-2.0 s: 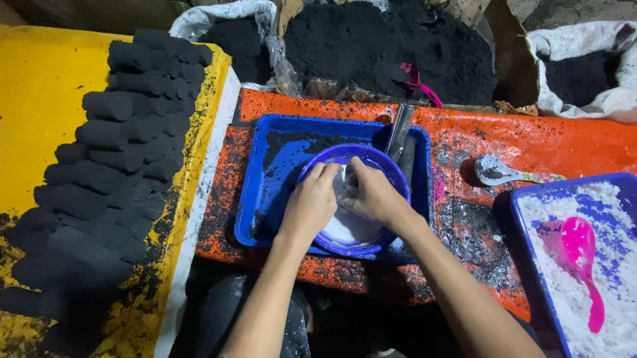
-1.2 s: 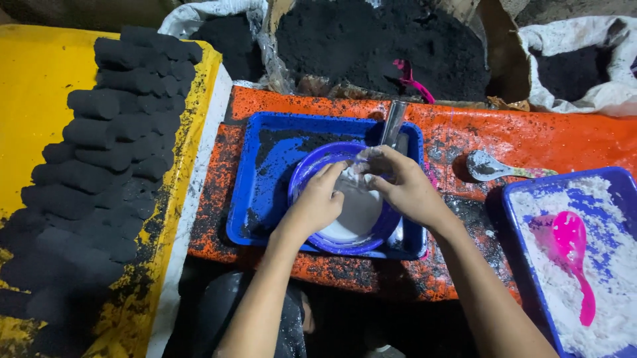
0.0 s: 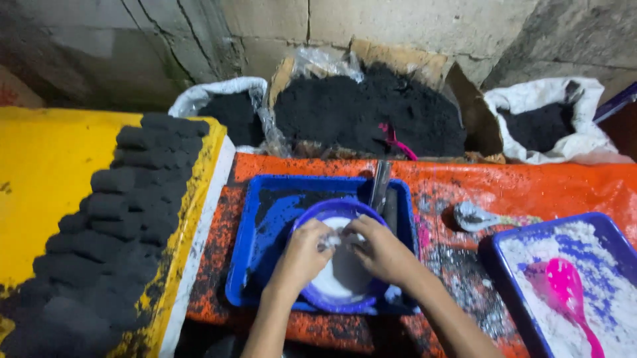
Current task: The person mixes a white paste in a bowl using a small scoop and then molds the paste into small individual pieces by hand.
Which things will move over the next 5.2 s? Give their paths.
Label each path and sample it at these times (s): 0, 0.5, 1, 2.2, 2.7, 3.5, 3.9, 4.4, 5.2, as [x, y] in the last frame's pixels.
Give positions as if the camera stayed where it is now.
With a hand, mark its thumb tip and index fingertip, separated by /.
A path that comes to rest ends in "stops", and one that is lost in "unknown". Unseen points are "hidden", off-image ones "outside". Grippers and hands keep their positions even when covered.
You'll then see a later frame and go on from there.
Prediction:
small lump of white paste: [336, 239] hidden hidden [339, 251] [345, 245] [349, 230] [339, 227] stops
left hand: [332, 248]/[336, 230] [324, 259]/[331, 228] [328, 264]/[331, 233] [329, 254]/[332, 240] [336, 235]/[335, 223] [330, 235]/[333, 227] [336, 232]/[337, 217] [340, 238]/[342, 230] [336, 228]/[338, 226]
right hand: [352, 250]/[343, 231] [340, 286]/[337, 236] [332, 276]/[333, 238] [353, 270]/[347, 253] [349, 256]/[343, 242] [352, 228]/[344, 215] [349, 227]/[348, 211] [360, 209]/[346, 199] [372, 204]/[350, 202]

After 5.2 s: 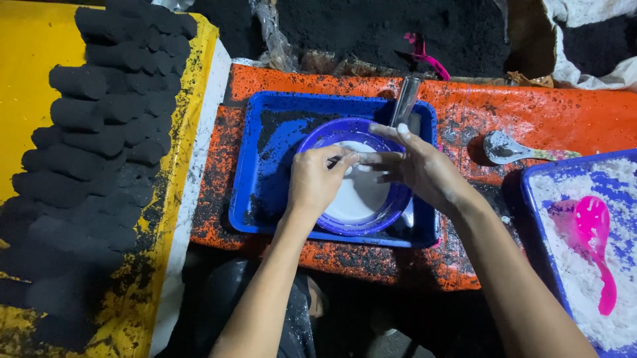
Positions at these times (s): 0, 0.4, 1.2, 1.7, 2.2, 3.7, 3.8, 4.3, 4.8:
small lump of white paste: [353, 159] [356, 152] [354, 152] [351, 151] [355, 152] [366, 156] [366, 151] [362, 154] [355, 160]
left hand: [352, 156]/[353, 154] [355, 157]/[353, 146] [350, 136]/[353, 140] [345, 126]/[350, 125] [342, 125]/[354, 123] [334, 128]/[334, 130] [334, 126]/[338, 130] [322, 138]/[348, 126] [292, 142]/[349, 132]
right hand: [400, 126]/[368, 125] [403, 126]/[382, 121] [365, 168]/[359, 137] [353, 157]/[350, 151] [359, 154]/[359, 150] [368, 153]/[364, 147] [368, 152]/[366, 153] [368, 150]/[363, 124] [368, 180]/[348, 163]

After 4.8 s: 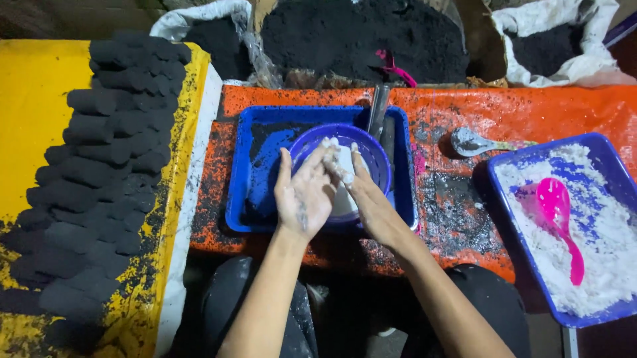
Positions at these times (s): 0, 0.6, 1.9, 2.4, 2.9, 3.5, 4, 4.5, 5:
small lump of white paste: [336, 161] [359, 163] [356, 167] [363, 173] [342, 166] [335, 153] [353, 159] [350, 160] [360, 164]
left hand: [281, 148]/[330, 139] [331, 158]/[328, 151] [349, 182]/[350, 140] [337, 171]/[338, 142] [350, 176]/[344, 163] [337, 161]/[339, 156] [363, 184]/[356, 166] [349, 164]/[346, 140] [345, 156]/[361, 148]
right hand: [347, 176]/[331, 165] [363, 165]/[368, 148] [357, 169]/[353, 169] [366, 160]/[355, 169] [411, 133]/[365, 131] [409, 134]/[369, 122] [427, 140]/[384, 120] [398, 143]/[371, 127] [361, 160]/[354, 158]

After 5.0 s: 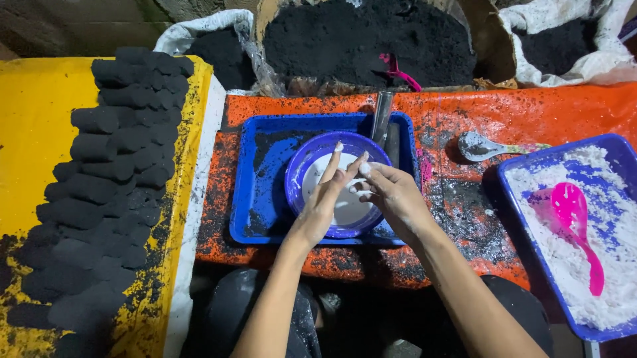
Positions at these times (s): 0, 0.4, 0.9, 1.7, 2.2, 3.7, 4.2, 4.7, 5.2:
small lump of white paste: [363, 171] [366, 172] [377, 164] [343, 167] [336, 166] [363, 168] [347, 180] [353, 180] [365, 164]
left hand: [346, 167]/[364, 156] [348, 173]/[362, 161] [347, 177]/[351, 161] [355, 177]/[353, 166] [342, 167]/[342, 176] [341, 164]/[344, 180] [338, 151]/[345, 147] [345, 162]/[353, 147] [333, 156]/[345, 151]
right hand: [364, 168]/[358, 165] [365, 170]/[364, 170] [375, 164]/[369, 171] [398, 143]/[365, 130] [394, 147]/[357, 137] [365, 166]/[359, 156] [354, 178]/[352, 169] [352, 181]/[352, 178] [366, 161]/[372, 184]

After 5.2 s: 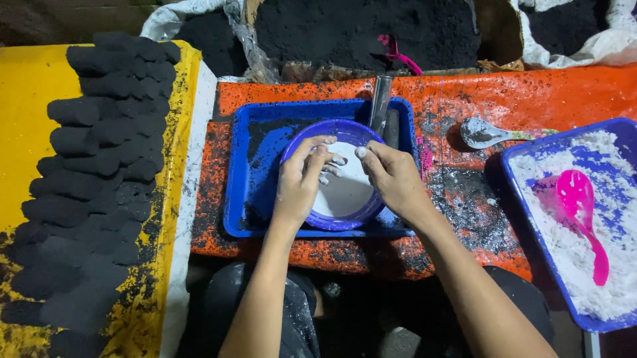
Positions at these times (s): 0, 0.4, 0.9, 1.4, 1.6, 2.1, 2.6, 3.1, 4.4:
small lump of white paste: [360, 154] [337, 150] [343, 180] [370, 148] [345, 172] [359, 149] [371, 138] [341, 166] [341, 166]
left hand: [325, 146]/[338, 140] [333, 152]/[337, 145] [351, 173]/[351, 170] [310, 142]/[335, 141] [301, 141]/[331, 139] [303, 157]/[338, 127] [321, 167]/[352, 134] [326, 162]/[327, 155] [272, 144]/[306, 126]
right hand: [362, 150]/[368, 175] [385, 130]/[353, 132] [416, 119]/[367, 116] [367, 148]/[368, 134] [345, 176]/[346, 149] [357, 146]/[351, 153] [373, 143]/[360, 160] [353, 152]/[343, 173] [342, 171]/[337, 162]

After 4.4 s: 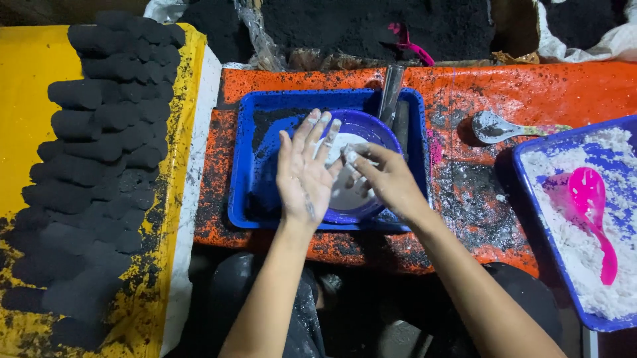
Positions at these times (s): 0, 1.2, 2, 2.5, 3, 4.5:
small lump of white paste: [350, 156] [357, 150] [367, 167] [355, 151] [363, 143] [346, 155]
left hand: [281, 130]/[316, 113] [339, 152]/[344, 107] [351, 173]/[362, 119] [320, 138]/[319, 128] [337, 136]/[342, 163] [338, 133]/[345, 136]
right hand: [352, 161]/[346, 152] [358, 153]/[351, 165] [366, 143]/[355, 151] [357, 153]/[351, 146] [366, 139]/[367, 167] [354, 161]/[355, 156]

